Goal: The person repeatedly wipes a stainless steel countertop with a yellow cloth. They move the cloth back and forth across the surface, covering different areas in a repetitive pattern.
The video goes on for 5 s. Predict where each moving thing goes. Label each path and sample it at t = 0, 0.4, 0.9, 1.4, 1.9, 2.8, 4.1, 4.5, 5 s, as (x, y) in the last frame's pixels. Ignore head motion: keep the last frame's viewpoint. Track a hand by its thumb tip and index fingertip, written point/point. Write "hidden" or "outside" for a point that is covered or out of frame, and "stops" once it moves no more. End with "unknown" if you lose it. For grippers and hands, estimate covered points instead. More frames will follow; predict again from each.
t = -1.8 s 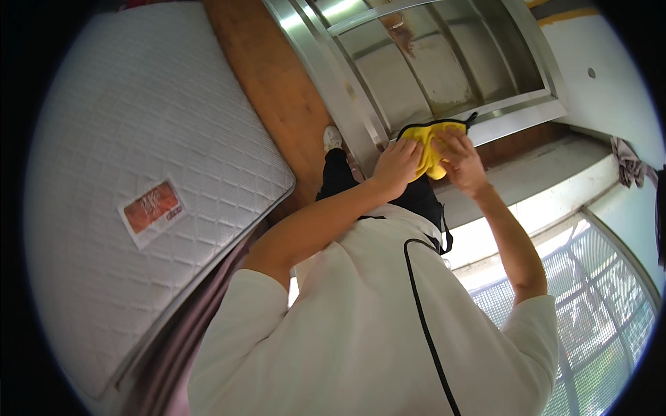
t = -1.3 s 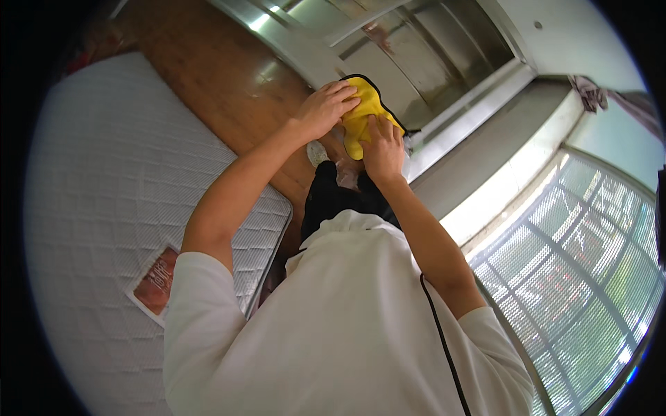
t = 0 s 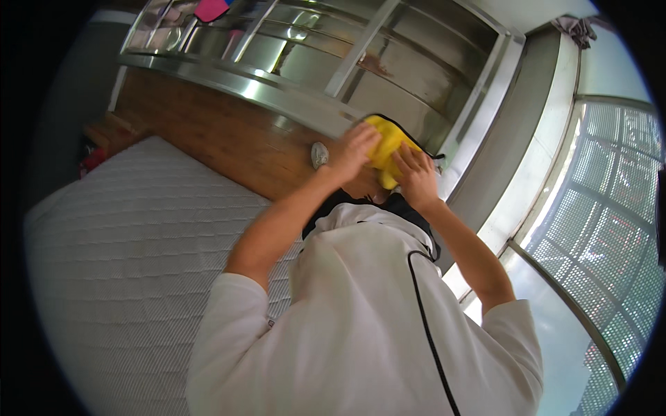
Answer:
yellow cloth with black trim: (389, 147) (315, 104) (361, 125) (335, 114) (337, 112) (289, 90) (203, 61) (235, 69) (180, 56)
left hand: (367, 160)/(379, 135) (299, 120)/(306, 94) (348, 138)/(356, 119) (314, 127)/(323, 101) (321, 127)/(330, 105) (275, 101)/(279, 81) (198, 80)/(201, 60) (223, 80)/(230, 67) (173, 72)/(175, 52)
right hand: (398, 178)/(394, 151) (326, 135)/(321, 111) (366, 152)/(360, 126) (353, 145)/(345, 122) (338, 136)/(332, 115) (297, 115)/(290, 90) (210, 84)/(205, 65) (238, 92)/(236, 68) (187, 74)/(181, 57)

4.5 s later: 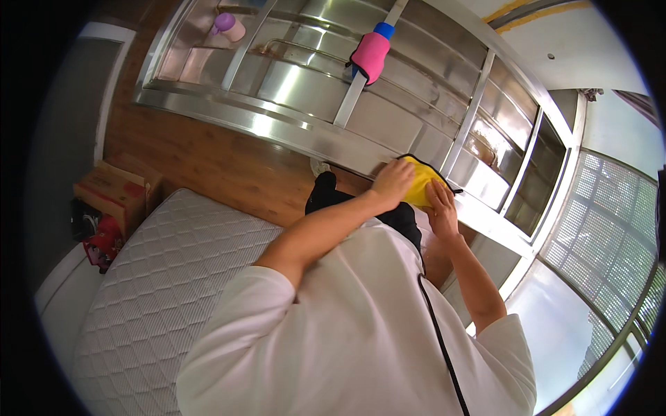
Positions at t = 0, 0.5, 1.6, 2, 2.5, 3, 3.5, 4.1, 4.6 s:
yellow cloth with black trim: (421, 180) (315, 132) (253, 111) (285, 120) (237, 106) (280, 118) (211, 102) (228, 103) (159, 91)
left hand: (404, 188)/(410, 174) (301, 154)/(306, 124) (239, 134)/(243, 106) (270, 137)/(274, 115) (227, 129)/(229, 101) (267, 135)/(276, 116) (201, 122)/(204, 98) (214, 112)/(219, 103) (151, 106)/(155, 88)
right hand: (427, 207)/(428, 183) (333, 164)/(322, 136) (265, 142)/(253, 116) (294, 153)/(286, 126) (247, 134)/(237, 110) (283, 150)/(272, 126) (220, 128)/(209, 105) (235, 131)/(229, 105) (161, 110)/(157, 95)

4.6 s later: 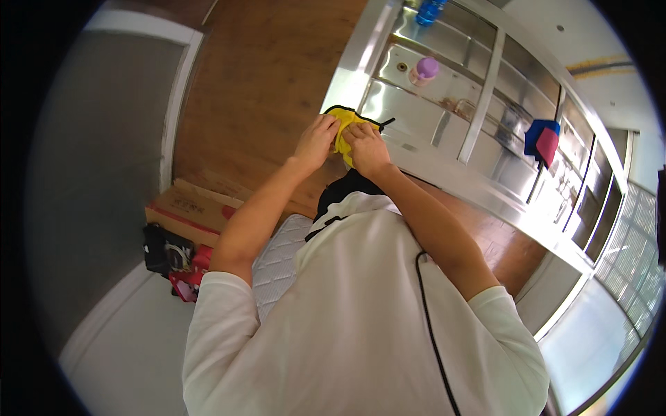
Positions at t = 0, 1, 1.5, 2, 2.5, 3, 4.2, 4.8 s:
yellow cloth with black trim: (347, 129) (379, 148) (354, 103) (358, 82) (347, 119) (384, 30) (360, 81) outside
left hand: (330, 144)/(340, 123) (345, 158)/(371, 136) (347, 89)/(365, 92) (347, 65)/(368, 66) (329, 107)/(348, 112) (369, 17)/(391, 18) (348, 64)/(365, 67) outside
right hand: (352, 153)/(345, 134) (384, 173)/(389, 146) (323, 123)/(349, 108) (326, 103)/(353, 87) (318, 127)/(335, 117) (356, 48)/(379, 34) (334, 92)/(353, 92) (377, 1)/outside

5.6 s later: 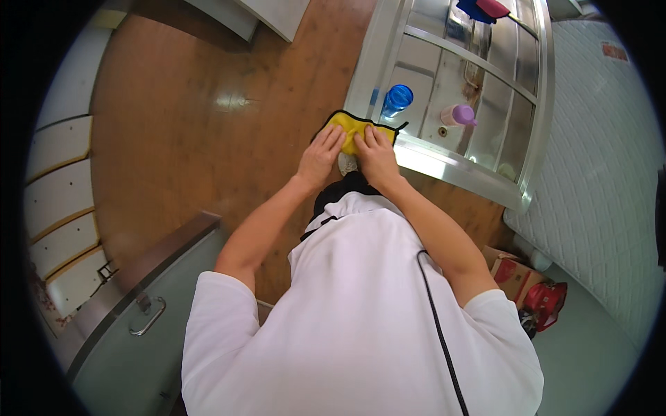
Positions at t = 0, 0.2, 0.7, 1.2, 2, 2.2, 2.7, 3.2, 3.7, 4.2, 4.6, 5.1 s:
yellow cloth with black trim: (353, 131) (369, 135) (402, 157) (373, 93) (364, 91) (357, 130) (392, 14) (384, 79) (397, 3) (394, 35) outside (405, 2)
left hand: (337, 154)/(346, 135) (354, 152)/(365, 135) (375, 168)/(395, 155) (353, 84)/(375, 86) (348, 71)/(377, 73) (342, 117)/(361, 125) (377, 1)/(403, 4) (362, 65)/(376, 73) outside (367, 27)/(393, 31) outside outside
right hand: (367, 155)/(361, 135) (375, 160)/(373, 139) (401, 178)/(409, 160) (346, 109)/(368, 96) (340, 118)/(360, 105) (331, 145)/(347, 133) (372, 27)/(389, 19) (352, 88)/(373, 79) (377, 10)/(388, 8) (367, 38)/(385, 32) outside (378, 7)/(396, 3)

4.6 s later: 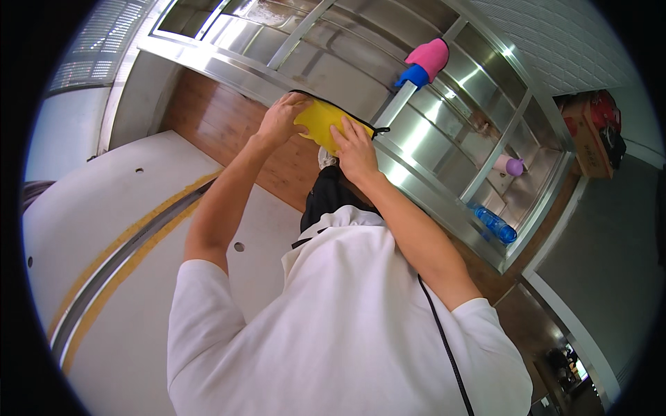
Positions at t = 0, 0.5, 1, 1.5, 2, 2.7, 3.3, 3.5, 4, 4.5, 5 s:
yellow cloth with black trim: (326, 122) (412, 169) (317, 121) (366, 137) (240, 70) (263, 79) (293, 91) (275, 82) (198, 53) (222, 57) (190, 52)
left hand: (305, 130)/(311, 102) (394, 188)/(403, 172) (294, 128)/(302, 100) (349, 157)/(362, 134) (224, 88)/(230, 61) (251, 98)/(258, 78) (279, 109)/(290, 92) (261, 103)/(271, 83) (188, 69)/(194, 46) (212, 76)/(217, 61) (179, 63)/(185, 45)
right hand: (341, 151)/(334, 128) (416, 203)/(411, 180) (343, 151)/(332, 127) (363, 168)/(358, 142) (250, 99)/(248, 70) (269, 108)/(263, 81) (297, 124)/(289, 102) (276, 112)/(270, 92) (207, 77)/(199, 57) (220, 79)/(221, 61) (199, 72)/(193, 53)

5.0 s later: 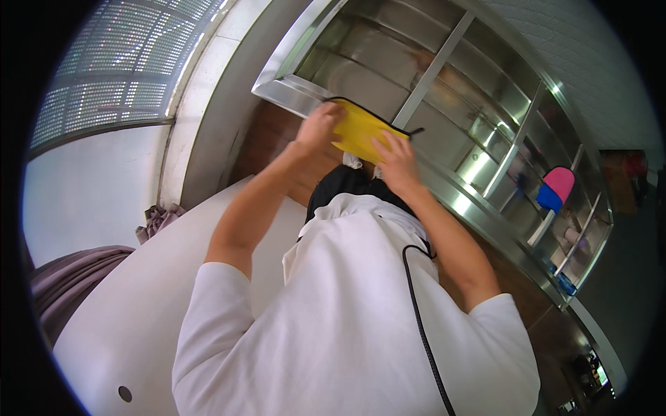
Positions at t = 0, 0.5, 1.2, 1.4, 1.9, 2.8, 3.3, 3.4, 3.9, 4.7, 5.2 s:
yellow cloth with black trim: (361, 130) (398, 146) (369, 127) (321, 100) (325, 105) (298, 97) (304, 60) (299, 72) (304, 56) (291, 98) (338, 19)
left hand: (340, 138)/(347, 114) (379, 163)/(392, 144) (341, 136)/(350, 123) (308, 116)/(315, 100) (306, 119)/(321, 104) (270, 111)/(290, 102) (296, 52)/(314, 50) (287, 66)/(307, 67) (300, 43)/(322, 44) (278, 83)/(286, 93) (331, 7)/(351, 13)
right hand: (381, 164)/(374, 138) (400, 176)/(396, 153) (373, 157)/(371, 133) (325, 128)/(323, 104) (336, 135)/(331, 110) (293, 121)/(299, 103) (278, 86)/(298, 71) (272, 91)/(291, 77) (278, 78)/(295, 67) (267, 91)/(283, 91) (310, 26)/(327, 22)

